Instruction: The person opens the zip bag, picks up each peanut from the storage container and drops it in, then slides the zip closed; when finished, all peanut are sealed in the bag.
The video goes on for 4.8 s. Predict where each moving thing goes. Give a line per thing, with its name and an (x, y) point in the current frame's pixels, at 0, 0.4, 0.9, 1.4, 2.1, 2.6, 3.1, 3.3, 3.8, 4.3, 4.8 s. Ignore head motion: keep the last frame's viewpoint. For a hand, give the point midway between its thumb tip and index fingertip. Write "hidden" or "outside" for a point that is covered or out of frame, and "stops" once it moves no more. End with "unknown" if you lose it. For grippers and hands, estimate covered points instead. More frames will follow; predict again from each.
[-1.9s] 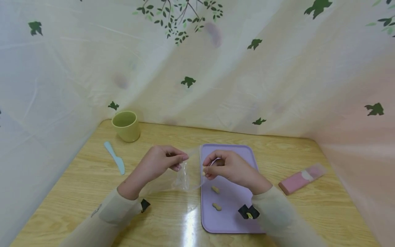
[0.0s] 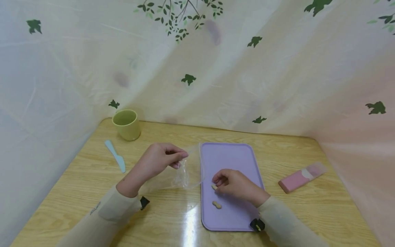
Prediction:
peanut in shell: (214, 187) (214, 187) (212, 188) (217, 174) hidden hidden hidden hidden hidden hidden hidden
peanut in shell: (217, 204) (217, 204) (217, 204) (217, 204) (217, 204) (217, 204) (217, 204) (215, 205) (213, 204) (214, 197) (213, 164)
right hand: (215, 187) (215, 187) (215, 188) (221, 173) (207, 166) (217, 176) (217, 203) (217, 206) (215, 207) (216, 198) (213, 167)

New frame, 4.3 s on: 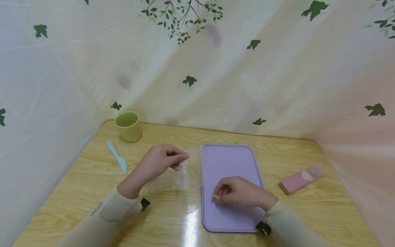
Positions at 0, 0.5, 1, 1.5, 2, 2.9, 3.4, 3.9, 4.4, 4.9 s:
clear plastic zip bag: (175, 174) (175, 174) (175, 175) (176, 171) (179, 167) (181, 164) (181, 165) (182, 163) (193, 161) (197, 161)
peanut in shell: (215, 197) (214, 164) hidden hidden hidden hidden hidden hidden hidden hidden
left hand: (188, 158) (188, 158) (188, 158) (189, 151) (197, 143) (200, 127) (206, 132) (196, 128) (181, 121) (176, 123)
right hand: (218, 198) (214, 166) (202, 164) (217, 164) (199, 183) (208, 180) (208, 181) (216, 177) (227, 162) (236, 151)

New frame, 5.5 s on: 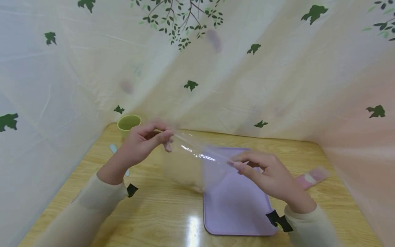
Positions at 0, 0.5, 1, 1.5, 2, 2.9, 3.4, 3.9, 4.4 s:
clear plastic zip bag: (194, 165) (195, 172) (195, 176) (197, 179) (195, 179) (193, 175) (193, 175) (180, 179) (178, 175)
left hand: (173, 137) (180, 145) (192, 157) (204, 163) (204, 164) (184, 154) (172, 150) (169, 136) (168, 136)
right hand: (234, 164) (213, 163) (211, 164) (207, 167) (207, 168) (219, 167) (227, 167) (217, 152) (203, 145)

